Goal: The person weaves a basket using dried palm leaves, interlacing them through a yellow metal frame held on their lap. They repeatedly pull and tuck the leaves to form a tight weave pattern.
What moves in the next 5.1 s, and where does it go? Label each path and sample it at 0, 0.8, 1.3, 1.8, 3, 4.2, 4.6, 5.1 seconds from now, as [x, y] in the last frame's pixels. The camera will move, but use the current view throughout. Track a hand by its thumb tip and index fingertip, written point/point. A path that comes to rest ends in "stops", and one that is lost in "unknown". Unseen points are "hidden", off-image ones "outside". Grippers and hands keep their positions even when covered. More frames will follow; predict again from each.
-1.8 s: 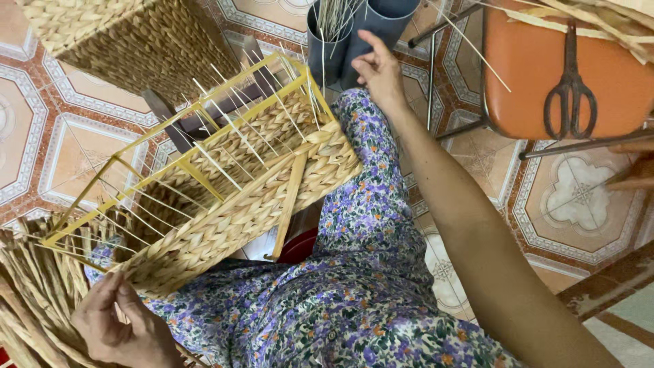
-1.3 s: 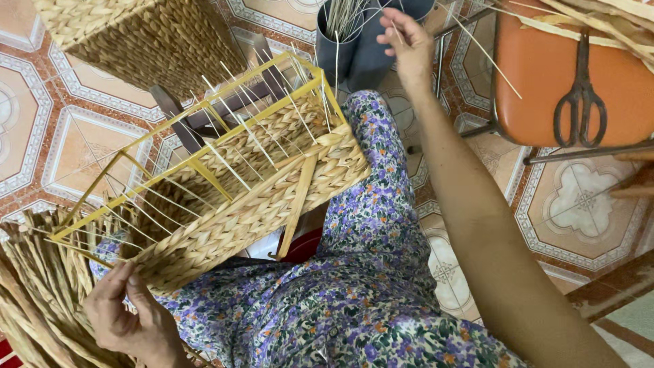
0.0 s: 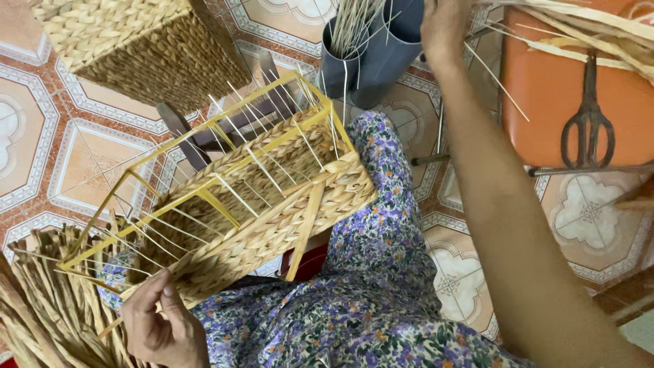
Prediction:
thin white sticks: hidden hidden hidden [248, 268] [222, 221] [354, 169] [324, 121] [291, 138]
short dried leaf strand: [305, 230] [305, 230] [305, 230] [305, 230] [305, 230] [305, 230] [307, 196] [302, 179]
long dried leaf strand: [220, 243] [215, 243] [166, 287] stops
left hand: [167, 282]/[168, 279] [160, 276]/[162, 271] [297, 252]/[287, 214] [207, 217]/[214, 186] [252, 227]/[278, 202] [327, 231]/[327, 225] [317, 219]/[303, 206] [295, 203]/[295, 195]

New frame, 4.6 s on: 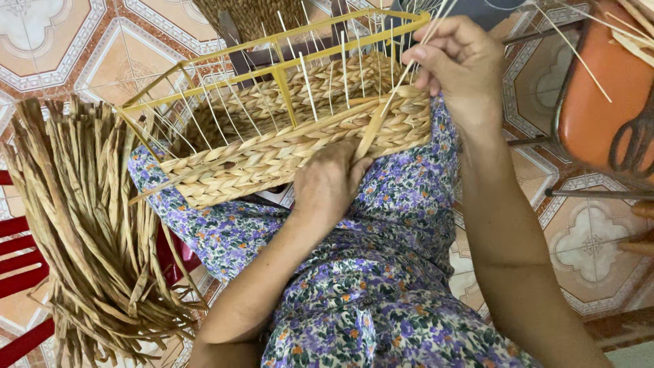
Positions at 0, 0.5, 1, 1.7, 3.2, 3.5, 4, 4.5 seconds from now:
thin white sticks: [417, 56] [374, 65] [371, 59] [373, 66] [360, 62] [341, 57] stops
short dried leaf strand: [370, 133] [370, 114] [339, 111] [291, 82] [235, 96] [329, 125] [289, 206] [339, 89]
left hand: [373, 158]/[361, 142] [355, 137]/[356, 129] [311, 119]/[303, 112] [361, 94]/[363, 96] [351, 98]/[350, 99] [314, 131]/[311, 110] [314, 131]/[316, 113] [330, 115]/[325, 86]
right hand: [419, 45]/[420, 34] [370, 70]/[366, 65] [356, 109]/[358, 96] [368, 88]/[365, 86] [351, 90]/[347, 88] [343, 96]/[337, 97] [341, 105]/[336, 95] [342, 92]/[340, 80]

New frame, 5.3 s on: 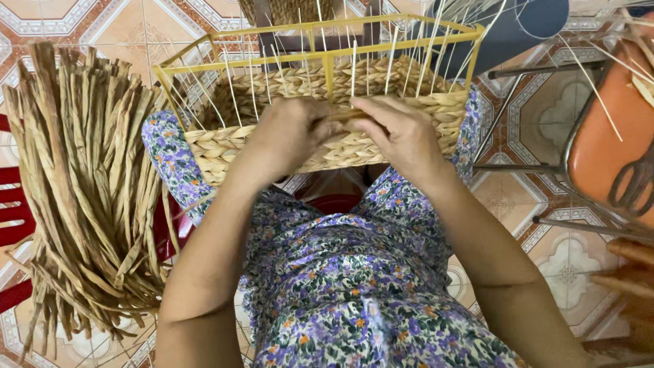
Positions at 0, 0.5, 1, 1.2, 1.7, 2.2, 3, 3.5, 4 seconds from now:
partly woven basket with yellow metal frame: [319, 100] [318, 103] [317, 102] [323, 104] [329, 106] [302, 112] [308, 112] [289, 90] [261, 45]
black metal scissors: [638, 182] [638, 182] [638, 182] [638, 182] [638, 182] [638, 182] [640, 206] [557, 158] [400, 21]
short dried leaf strand: [345, 116] [308, 175] [315, 197] [318, 176] [323, 186] [304, 157] stops
long dried leaf strand: hidden hidden [208, 100] [247, 130] [296, 140] hidden hidden hidden hidden
left hand: [337, 122]/[336, 125] [348, 103]/[360, 94] [358, 130]/[329, 76] [325, 137]/[284, 92] [281, 147]/[273, 144] [183, 155]/[169, 132] [181, 121]/[182, 112] [172, 125]/[147, 104] [141, 92]/[119, 67]
right hand: [352, 108]/[350, 99] [365, 93]/[360, 85] [346, 95]/[338, 96] [346, 111]/[346, 96] [363, 111]/[363, 108] [588, 143]/[602, 134] [647, 196]/[650, 203] [538, 152]/[564, 136] [382, 55]/outside

